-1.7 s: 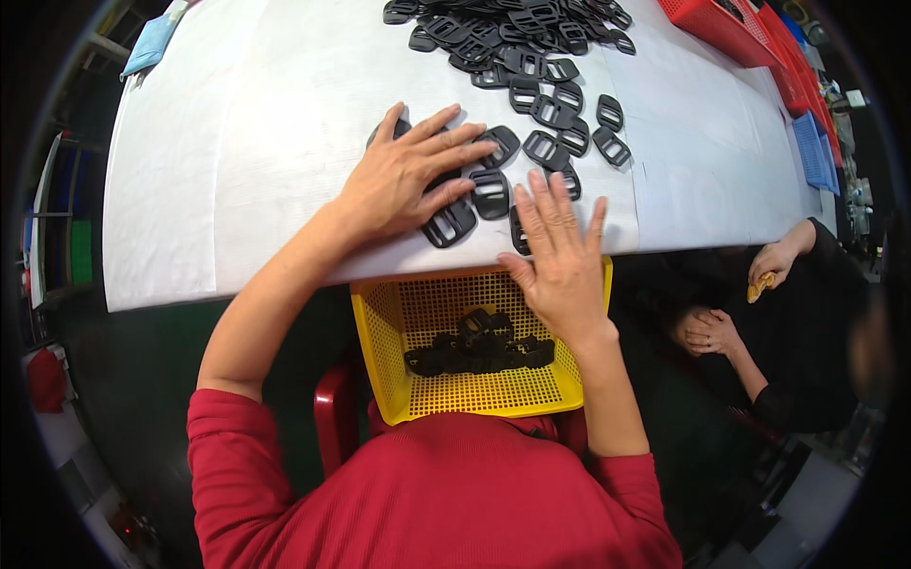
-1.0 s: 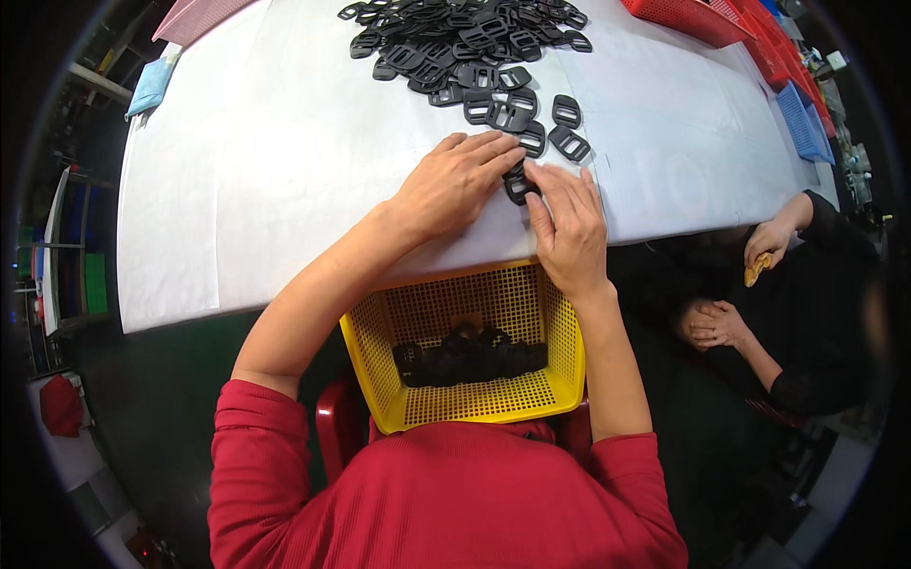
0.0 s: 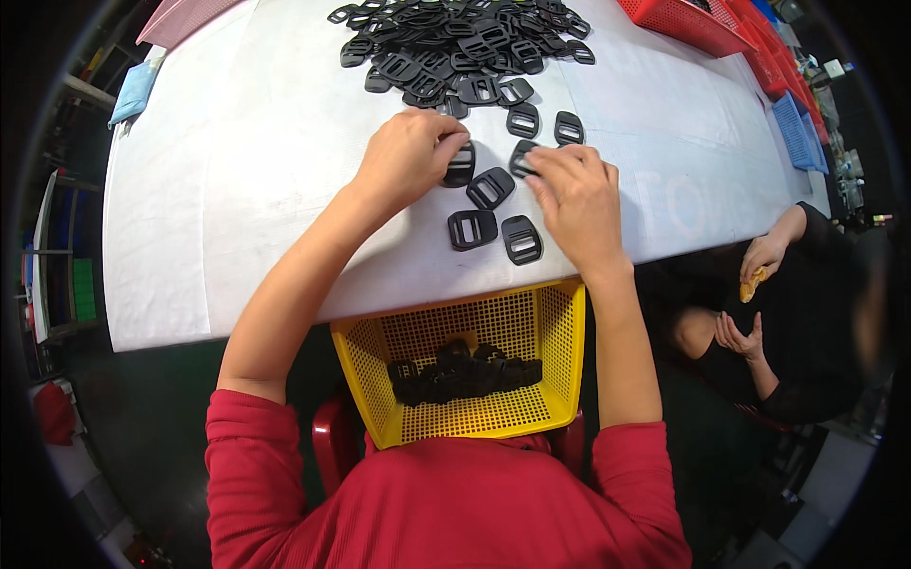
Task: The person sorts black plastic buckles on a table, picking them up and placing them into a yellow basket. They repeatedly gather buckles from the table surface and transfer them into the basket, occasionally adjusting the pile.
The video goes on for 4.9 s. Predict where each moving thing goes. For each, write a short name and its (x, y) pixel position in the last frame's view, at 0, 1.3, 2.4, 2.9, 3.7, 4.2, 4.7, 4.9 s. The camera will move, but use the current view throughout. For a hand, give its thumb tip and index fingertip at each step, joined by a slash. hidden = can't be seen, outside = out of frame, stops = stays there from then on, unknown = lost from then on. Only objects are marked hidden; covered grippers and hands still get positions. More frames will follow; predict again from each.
black plastic buckle: (471, 229) (471, 229) (471, 232) (458, 249) (458, 249) hidden hidden hidden
black plastic buckle: (490, 188) (490, 188) (490, 188) (490, 188) (480, 206) hidden hidden hidden
black plastic buckle: (525, 158) (515, 180) (515, 180) (515, 180) (517, 193) hidden hidden hidden
black plastic buckle: (569, 129) (569, 129) (569, 129) (569, 129) (544, 208) hidden hidden hidden
black plastic buckle: hidden hidden (572, 128) (574, 132) (574, 132) (574, 132) (526, 104) hidden
left hand: (458, 137)/(458, 129) (480, 112)/(487, 94) (463, 258)/(478, 217) (417, 225)/(432, 197) (461, 209)/(478, 166) (441, 338)/(468, 289) (378, 70)/(369, 51) (419, 90)/(415, 71)
right hand: (537, 178)/(536, 161) (520, 102)/(502, 84) (573, 136)/(579, 110) (587, 206)/(589, 180) (521, 195)/(529, 153) (471, 350)/(474, 290) (506, 117)/(530, 80) (447, 102)/(474, 69)

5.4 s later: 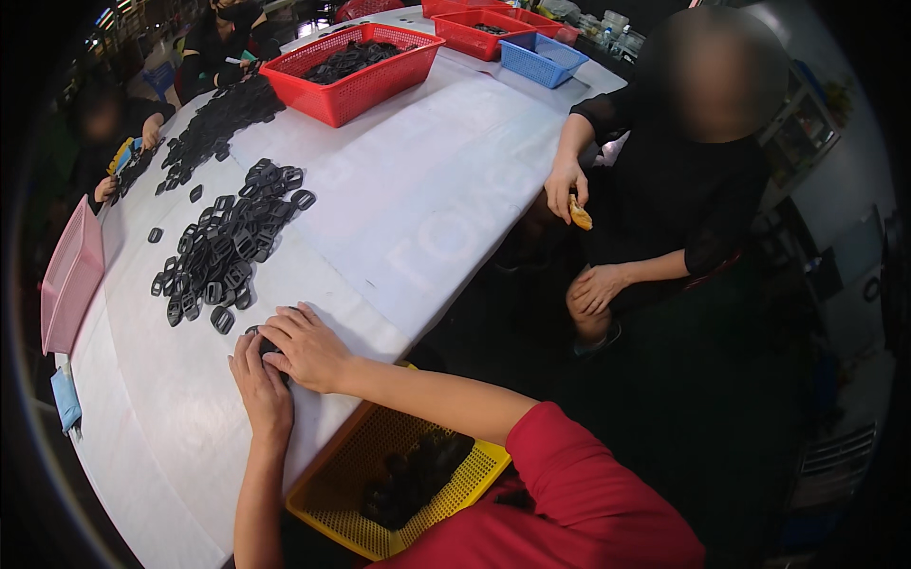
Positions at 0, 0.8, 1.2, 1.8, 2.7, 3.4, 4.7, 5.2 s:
black plastic buckle: hidden (258, 398) (242, 441) (265, 447) stops
black plastic buckle: hidden (277, 384) (292, 403) (299, 410) stops
black plastic buckle: hidden (258, 360) (258, 360) (248, 401) (247, 418) stops
black plastic buckle: hidden (247, 357) (247, 357) (247, 357) (242, 372) (231, 377) stops
black plastic buckle: hidden hidden hidden (248, 371) (254, 391) stops
black plastic buckle: hidden hidden hidden hidden (248, 331) (250, 328) (252, 353) (252, 353)
black plastic buckle: hidden hidden hidden hidden hidden hidden (315, 292) (334, 285)
left hand: (263, 360)/(257, 335) (277, 421)/(258, 397) (261, 434)/(244, 411) (251, 406)/(240, 382) (227, 380)/(225, 366) (225, 384)/(225, 374) (216, 379)/(219, 369) (214, 378)/(218, 369)
right hand: (269, 360)/(263, 330) (294, 389)/(277, 374) (296, 388)/(287, 384) (269, 363)/(263, 361) (259, 316)/(255, 303) (267, 335)/(248, 316) (327, 304)/(313, 291) (316, 359)/(295, 342)

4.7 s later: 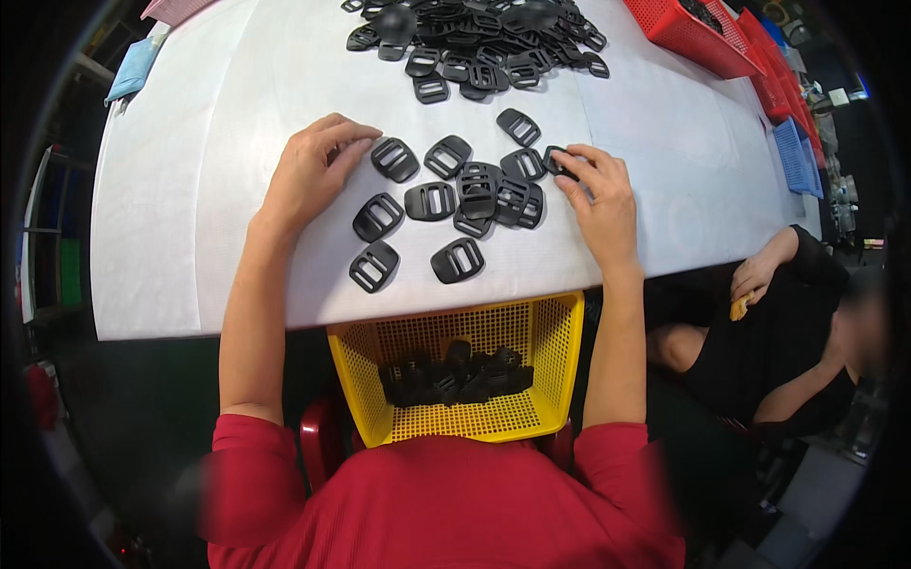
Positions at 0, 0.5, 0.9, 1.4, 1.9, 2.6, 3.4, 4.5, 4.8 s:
black plastic buckle: (373, 266) (373, 266) (373, 266) (373, 266) (374, 264) (401, 263) (401, 263) (401, 263) hidden
black plastic buckle: (457, 260) (457, 260) (457, 260) (457, 260) (457, 260) (466, 337) hidden hidden hidden
black plastic buckle: (518, 127) (518, 127) (518, 127) (518, 127) (518, 127) (518, 127) (518, 127) (490, 129) hidden
black plastic buckle: (561, 162) (582, 174) (582, 174) (582, 174) (582, 174) (582, 174) (581, 173) hidden hidden
black plastic buckle: (512, 201) (512, 198) (558, 231) (535, 234) (507, 237) (557, 232) (557, 232) (545, 247) hidden
left hand: (361, 145)/(371, 136) (358, 141)/(370, 135) (380, 170)/(399, 152) (327, 260)/(338, 238) (348, 281)/(360, 260) (446, 342)/(455, 324) (358, 229)/(369, 194) (445, 178)/(450, 128) (453, 237)/(453, 185)
right hand: (556, 180)/(554, 157) (508, 221)/(506, 187) (573, 224)/(574, 200) (495, 225)/(462, 204) (511, 243)/(510, 214) (480, 335)/(478, 312) (589, 196)/(589, 176) (484, 166)/(493, 117) (464, 229)/(469, 185)

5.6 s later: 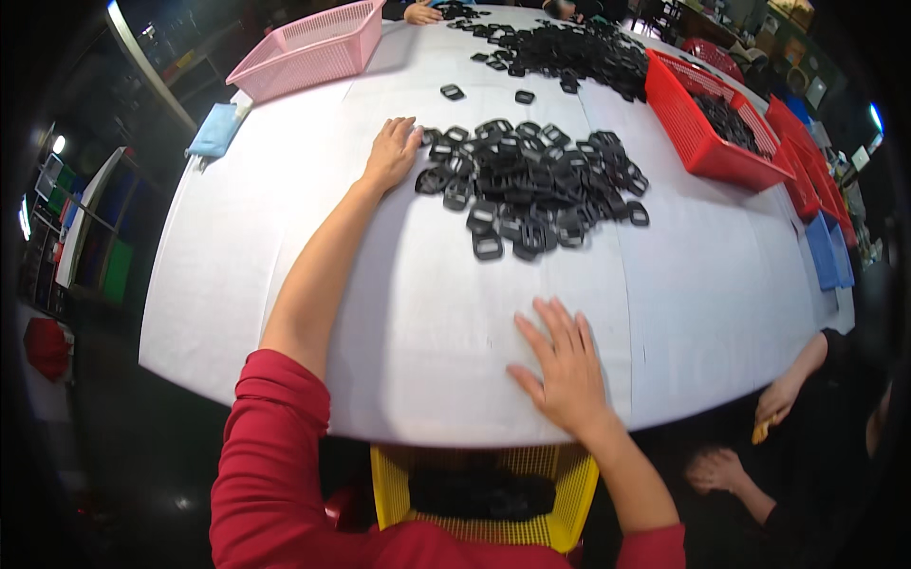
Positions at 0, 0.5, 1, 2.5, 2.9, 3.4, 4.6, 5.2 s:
black plastic buckle: hidden hidden hidden hidden hidden (452, 345) (437, 363) (437, 363)
black plastic buckle: hidden hidden hidden hidden hidden hidden (589, 371) (567, 391)
left hand: (416, 130)/(410, 117) (476, 141)/(485, 143) (514, 274)/(519, 249) (465, 420)/(473, 399) (457, 358)/(476, 332) (444, 351)/(448, 334) (395, 359)/(409, 345) (462, 332)/(475, 306)
right hand: (509, 368)/(519, 318) (509, 367)/(524, 316) (495, 341)/(533, 277) (539, 391)/(540, 369) (496, 393)/(498, 371) (503, 356)/(507, 341) (582, 392)/(591, 362) (607, 349)/(613, 332)

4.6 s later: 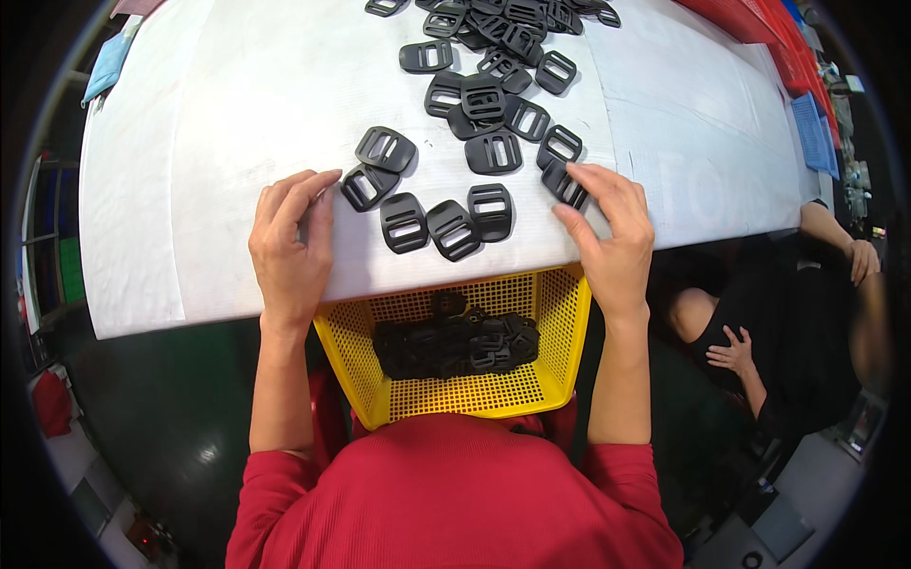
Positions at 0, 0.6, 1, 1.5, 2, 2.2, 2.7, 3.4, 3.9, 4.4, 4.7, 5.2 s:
black plastic buckle: (565, 184) (541, 208) (541, 208) (541, 208) (541, 208) (541, 208) (541, 208) hidden hidden hidden hidden hidden
black plastic buckle: hidden hidden hidden hidden hidden hidden hidden hidden (487, 106) (492, 104) (482, 114) (489, 150)
left hand: (320, 195)/(333, 173) (395, 140)/(408, 105) (462, 113)/(474, 57) (420, 108)/(429, 70) (397, 93)/(402, 72) (355, 57)/(361, 43) (337, 59)/(341, 48) (412, 103)/(422, 64) (420, 246)/(437, 192) (454, 129)/(480, 110) (471, 138)/(497, 116) (476, 158)/(495, 153)
right hand: (559, 212)/(567, 173) (583, 162)/(588, 143) (531, 122)/(537, 95) (477, 130)/(491, 101) (480, 125)/(484, 110) (456, 72)/(445, 50) (417, 107)/(409, 89) (487, 201)/(504, 152) (449, 251)/(455, 204) (531, 141)/(536, 110) (526, 106)/(521, 96) (517, 102)/(517, 93)

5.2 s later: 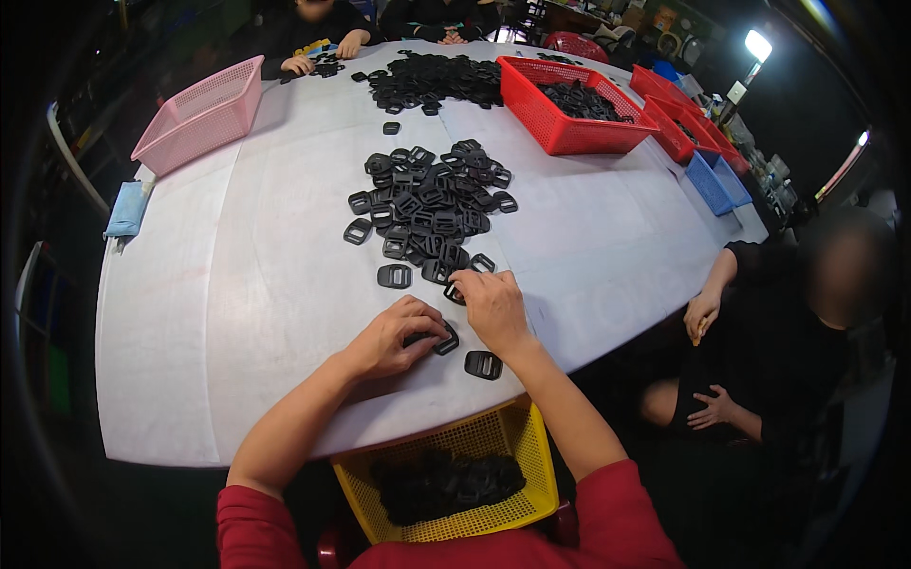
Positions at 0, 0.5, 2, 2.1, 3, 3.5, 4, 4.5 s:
black plastic buckle: (457, 290) (456, 322) (456, 322) (456, 322) hidden hidden hidden hidden
black plastic buckle: hidden (469, 277) (485, 307) (490, 306) hidden hidden hidden hidden
left hand: (434, 344)/(446, 339) (390, 294)/(393, 265) (408, 303)/(415, 286) (412, 309)/(419, 287) (398, 392)/(409, 377) (389, 211)/(381, 195) (414, 282)/(409, 259) (437, 334)/(429, 310)
right hand: (456, 297)/(455, 289) (455, 290)/(466, 264) (487, 319)/(488, 289) (486, 310)/(488, 283) (466, 413)/(463, 389) (401, 281)/(445, 216) (408, 317)/(428, 252) (469, 327)/(487, 287)

